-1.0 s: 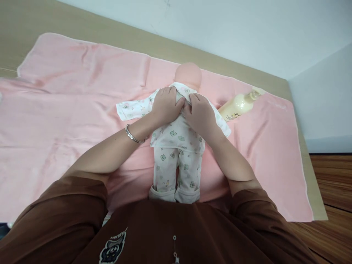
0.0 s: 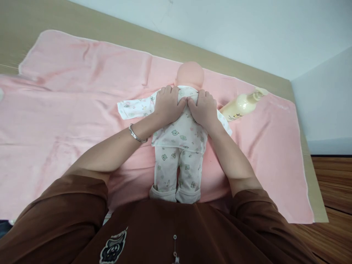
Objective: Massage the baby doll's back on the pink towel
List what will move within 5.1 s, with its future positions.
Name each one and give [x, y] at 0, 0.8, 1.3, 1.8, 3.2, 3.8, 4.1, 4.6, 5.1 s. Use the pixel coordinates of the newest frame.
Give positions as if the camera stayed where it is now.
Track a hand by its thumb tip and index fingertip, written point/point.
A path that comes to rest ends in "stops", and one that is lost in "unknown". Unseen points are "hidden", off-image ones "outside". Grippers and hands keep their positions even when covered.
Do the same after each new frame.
left hand: [184, 96]/[179, 95] [177, 96]/[183, 96] [185, 103]/[187, 93] [184, 102]/[183, 91] [186, 100]/[182, 92] [188, 98]/[179, 95] [184, 98]/[179, 94] [180, 98]/[179, 93] [179, 96]/[180, 93]
right hand: [189, 97]/[195, 98] [184, 105]/[194, 99] [193, 95]/[196, 97] [191, 99]/[196, 97] [192, 101]/[192, 98] [191, 99]/[195, 98] [191, 99]/[195, 98] [192, 103]/[188, 98] [189, 106]/[189, 86]

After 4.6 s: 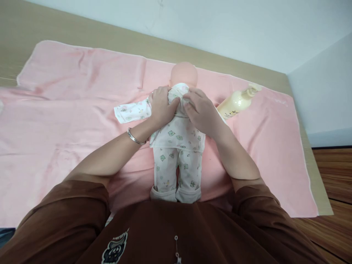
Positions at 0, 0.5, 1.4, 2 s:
right hand: [186, 103]/[183, 98] [185, 106]/[183, 87] [183, 112]/[174, 91] [176, 110]/[177, 93]

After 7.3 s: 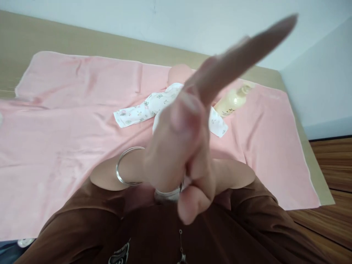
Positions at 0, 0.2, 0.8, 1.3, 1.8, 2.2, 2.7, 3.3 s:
baby doll in white patterned pajamas: [174, 121] [174, 121] [174, 121] [174, 121] [174, 121] [174, 121] [179, 133] [178, 134]

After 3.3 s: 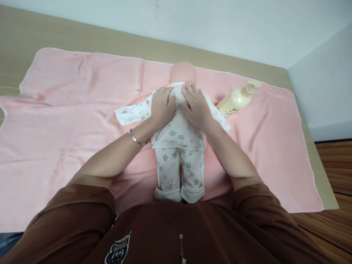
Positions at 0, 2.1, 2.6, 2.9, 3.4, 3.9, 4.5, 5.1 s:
left hand: [171, 97]/[176, 93] [180, 98]/[179, 94] [175, 101]/[179, 98] [175, 98]/[179, 96] [178, 98]/[176, 90] [177, 100]/[176, 91] [179, 103]/[183, 102] [182, 106]/[178, 94]
right hand: [181, 105]/[180, 89] [183, 106]/[187, 93] [183, 109]/[189, 92] [182, 108]/[187, 93] [184, 100]/[189, 97] [185, 101]/[189, 97] [185, 100]/[190, 94] [189, 94]/[190, 95]

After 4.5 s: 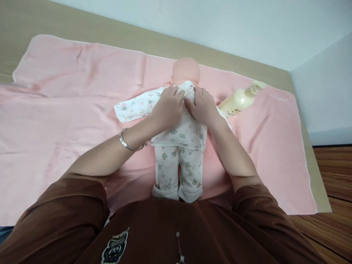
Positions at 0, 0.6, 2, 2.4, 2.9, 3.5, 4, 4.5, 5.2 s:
left hand: [181, 101]/[185, 99] [183, 104]/[181, 92] [179, 93]/[179, 94] [181, 92]/[176, 89] [178, 94]/[175, 91] [177, 100]/[180, 96] [181, 101]/[181, 92] [176, 94]/[178, 97] [178, 94]/[179, 98]
right hand: [187, 98]/[192, 92] [192, 92]/[192, 93] [185, 104]/[191, 93] [185, 96]/[192, 94] [184, 97]/[192, 95] [184, 98]/[192, 96] [190, 96]/[188, 97] [184, 107]/[190, 92] [182, 107]/[190, 91]

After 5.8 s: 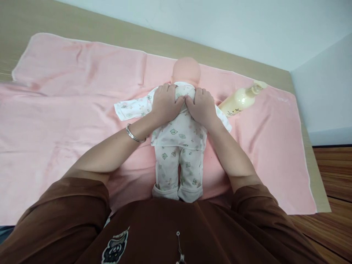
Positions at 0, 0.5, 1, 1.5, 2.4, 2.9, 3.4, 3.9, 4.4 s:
right hand: [187, 96]/[193, 96] [186, 95]/[193, 96] [186, 96]/[192, 96] [183, 107]/[187, 93] [190, 99]/[190, 97] [185, 101]/[192, 91] [188, 96]/[193, 96] stops

